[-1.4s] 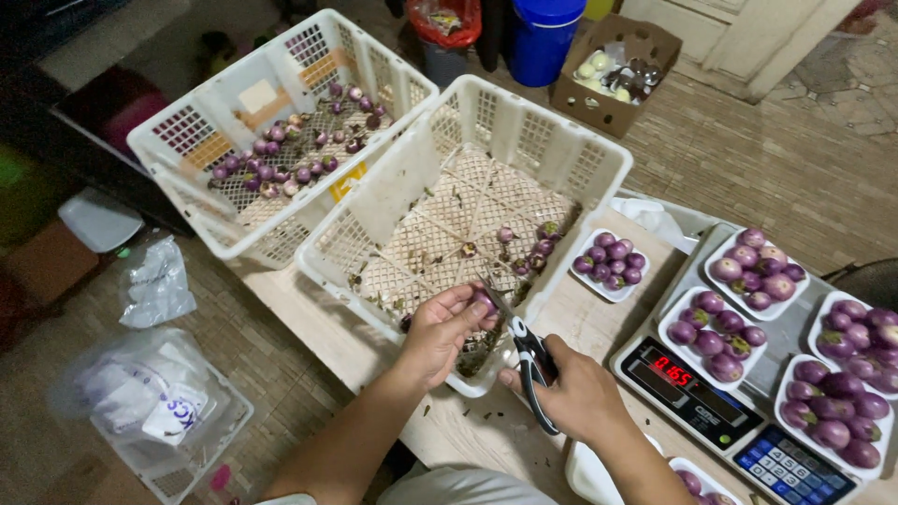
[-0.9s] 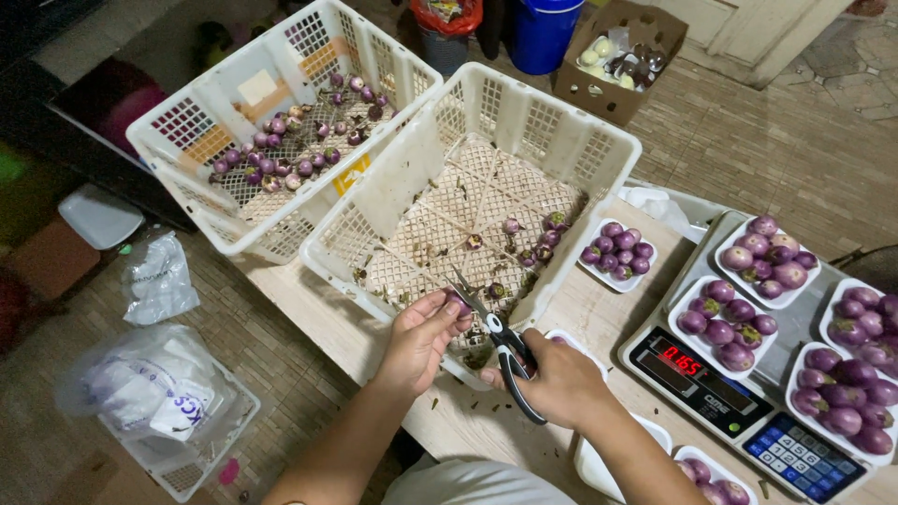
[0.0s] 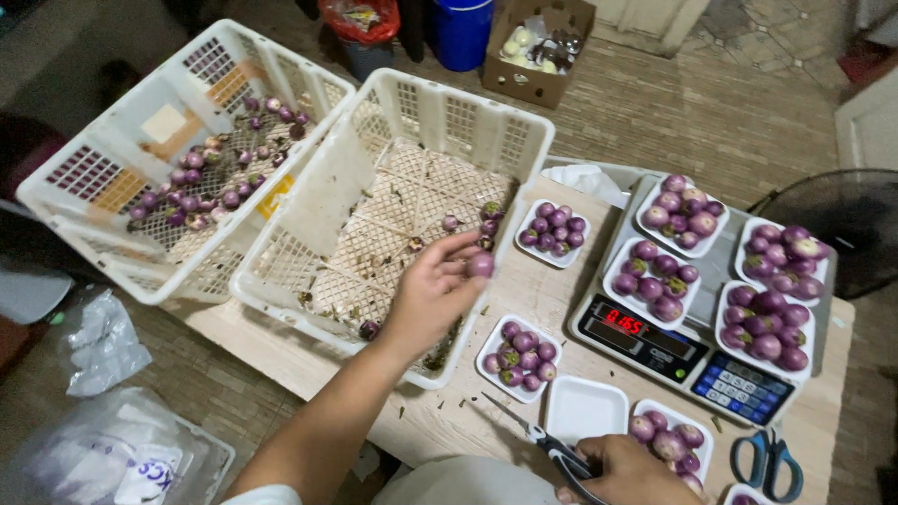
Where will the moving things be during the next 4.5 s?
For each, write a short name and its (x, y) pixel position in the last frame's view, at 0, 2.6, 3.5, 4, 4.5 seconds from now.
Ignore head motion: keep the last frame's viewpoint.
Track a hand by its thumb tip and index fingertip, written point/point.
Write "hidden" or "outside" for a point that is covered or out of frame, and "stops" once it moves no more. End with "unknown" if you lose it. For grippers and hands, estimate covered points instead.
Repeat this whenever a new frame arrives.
black-handled scissors: (551, 446) hidden hidden (563, 478) (563, 478)
small purple eggplant: (480, 264) (655, 262) stops
small purple eggplant: hidden (476, 245) (482, 201) (542, 329) (668, 280)
left hand: (487, 287)/(480, 241) (468, 267)/(481, 237) (473, 190)/(488, 191) (518, 330)/(534, 316) (534, 372)/(548, 357)

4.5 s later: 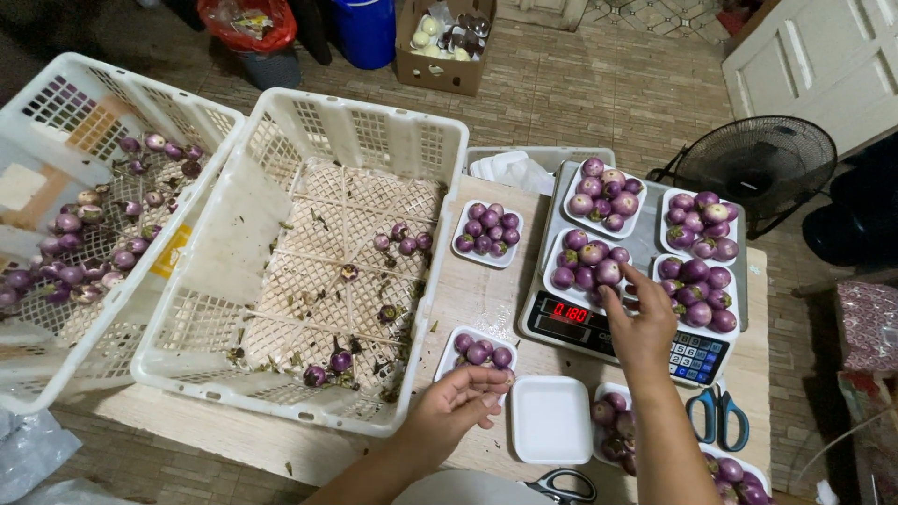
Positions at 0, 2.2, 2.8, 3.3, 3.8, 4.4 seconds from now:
small purple eggplant: (340, 361) (375, 344) (151, 263) (119, 296) (94, 321) (94, 321)
white plastic crate with orange tape and labels: (91, 224) (91, 224) (91, 224) (91, 224) (91, 224) (49, 213)
left hand: (494, 402)/(506, 381) (355, 346)/(373, 336) (140, 280)/(136, 258) (167, 262)/(161, 235) (202, 269)/(211, 242) outside

